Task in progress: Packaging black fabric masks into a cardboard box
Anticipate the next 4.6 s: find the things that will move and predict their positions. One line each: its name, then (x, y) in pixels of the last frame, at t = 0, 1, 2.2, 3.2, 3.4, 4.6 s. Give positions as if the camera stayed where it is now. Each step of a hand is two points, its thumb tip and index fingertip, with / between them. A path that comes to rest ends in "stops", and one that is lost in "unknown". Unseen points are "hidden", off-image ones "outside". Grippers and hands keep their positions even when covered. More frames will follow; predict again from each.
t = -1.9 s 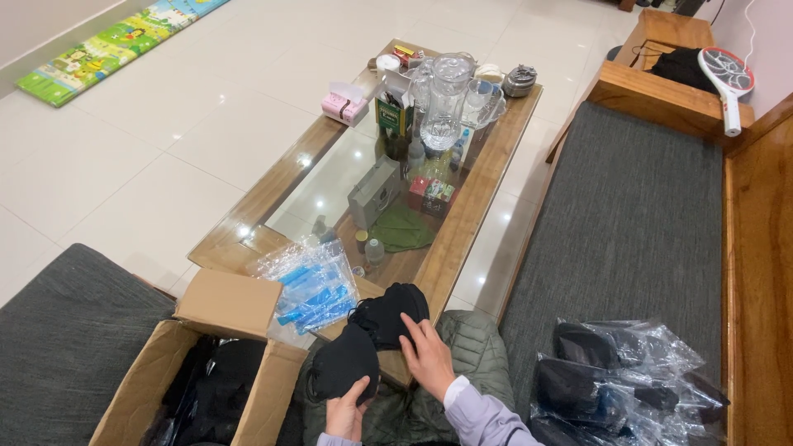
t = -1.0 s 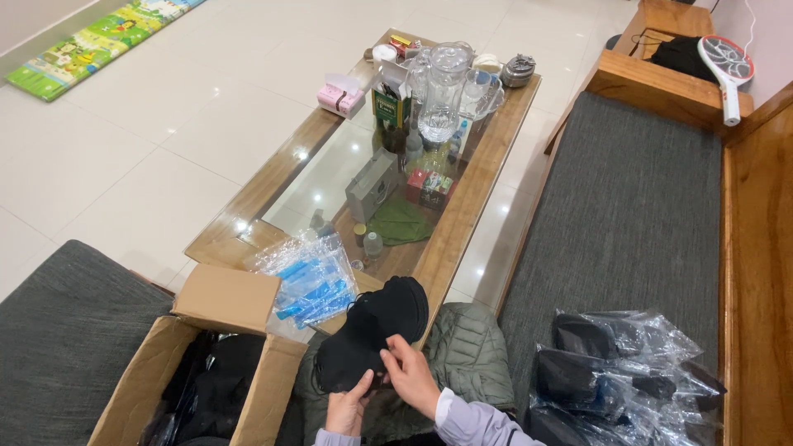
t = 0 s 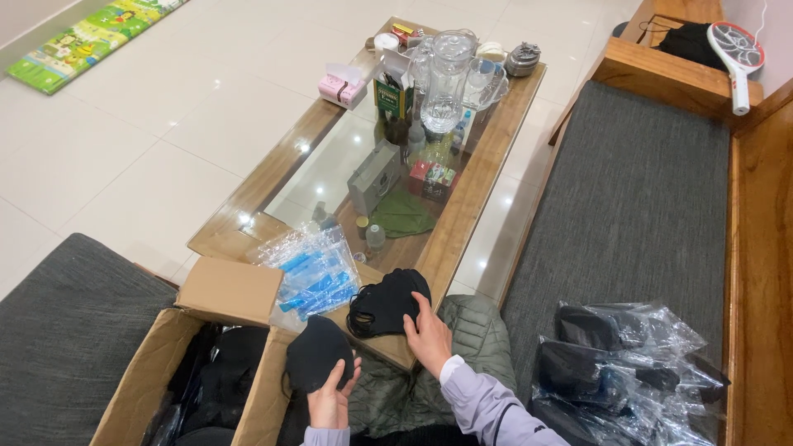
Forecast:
stack of black fabric masks: (318, 354) (333, 353) (341, 354) (306, 365) (313, 364) (334, 357)
black fabric mask: hidden hidden (346, 349) (390, 308) stops
left hand: (343, 360)/(335, 350) (358, 360)/(356, 359) (365, 358)/(345, 347) (332, 370)/(315, 363) (338, 370)/(311, 356) (357, 366)/(333, 353)
right hand: (408, 317)/(412, 294) (404, 320)/(405, 299) (378, 349)/(375, 337) (412, 316)/(415, 321) (415, 315)/(418, 315) (407, 321)/(409, 299)

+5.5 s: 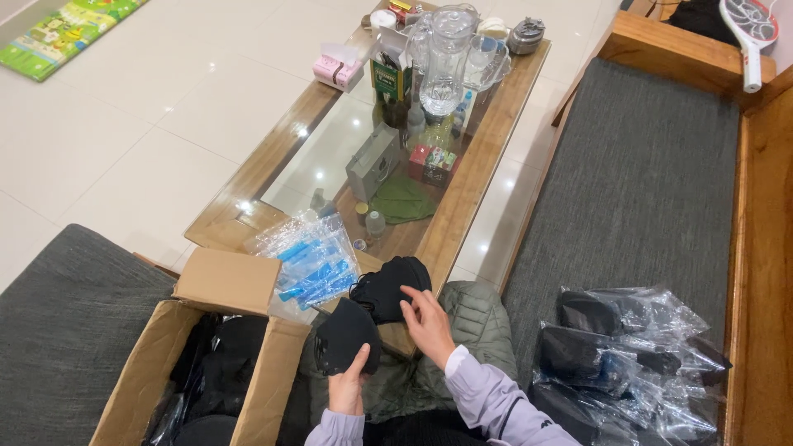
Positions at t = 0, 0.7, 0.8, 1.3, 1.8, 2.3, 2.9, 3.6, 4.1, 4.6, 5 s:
stack of black fabric masks: (346, 338) (362, 344) (362, 344) (339, 338) (322, 351) (317, 350) (334, 344) (341, 342) (353, 341) stops
black fabric mask: hidden hidden hidden (345, 332) (348, 324) (387, 296) (387, 296) (394, 290) stops
left hand: (367, 347)/(345, 332) (386, 353)/(371, 333) (386, 354)/(372, 335) (368, 343)/(359, 337) (348, 351)/(331, 337) (341, 356)/(316, 342) (356, 353)/(335, 337) (363, 352)/(335, 334) (372, 350)/(352, 330) stops
right hand: (404, 303)/(400, 288) (384, 322)/(378, 304) (382, 323)/(377, 307) (372, 346)/(374, 337) (387, 318)/(386, 314) (412, 306)/(413, 302) (404, 311)/(407, 286) (403, 310)/(404, 288) (379, 334)/(382, 331) (378, 340)/(374, 315) (373, 345)/(374, 333)

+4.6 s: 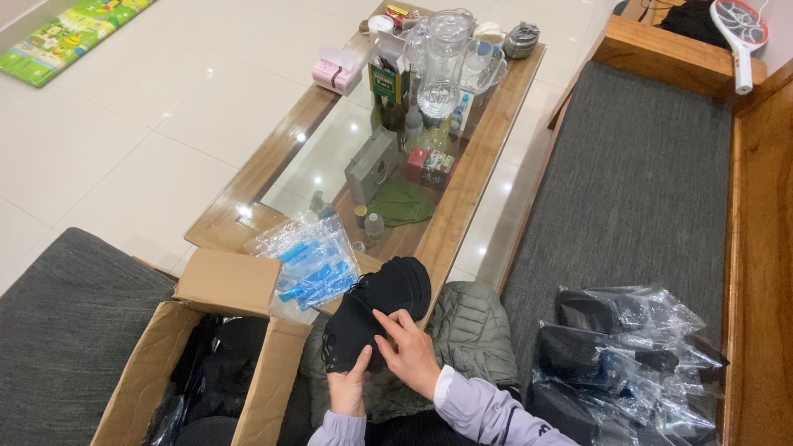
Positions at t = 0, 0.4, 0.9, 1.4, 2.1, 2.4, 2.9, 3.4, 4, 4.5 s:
stack of black fabric masks: (351, 338) (347, 338) (332, 348) (323, 343) (330, 343) (334, 342) (340, 336) (356, 336) (381, 295) (384, 294)
black fabric mask: (352, 333) (350, 330) (350, 327) (382, 295) (383, 294) (387, 290) (387, 290) (387, 290) hidden hidden
left hand: (370, 348)/(354, 334) (368, 347)/(353, 334) (361, 348)/(347, 338) (340, 349)/(328, 343) (347, 348)/(328, 338) (351, 350)/(334, 340) (357, 347)/(345, 337) (372, 345)/(365, 337) (353, 353)/(343, 341) (354, 351)/(347, 341)
right hand: (378, 337)/(374, 313) (373, 342)/(374, 330) (382, 324)/(381, 320) (403, 301)/(407, 290) (407, 303)/(408, 278) (405, 303)/(406, 281) (406, 301)/(406, 279) (373, 334)/(386, 338) (401, 298)/(403, 280) (402, 296)/(416, 269)

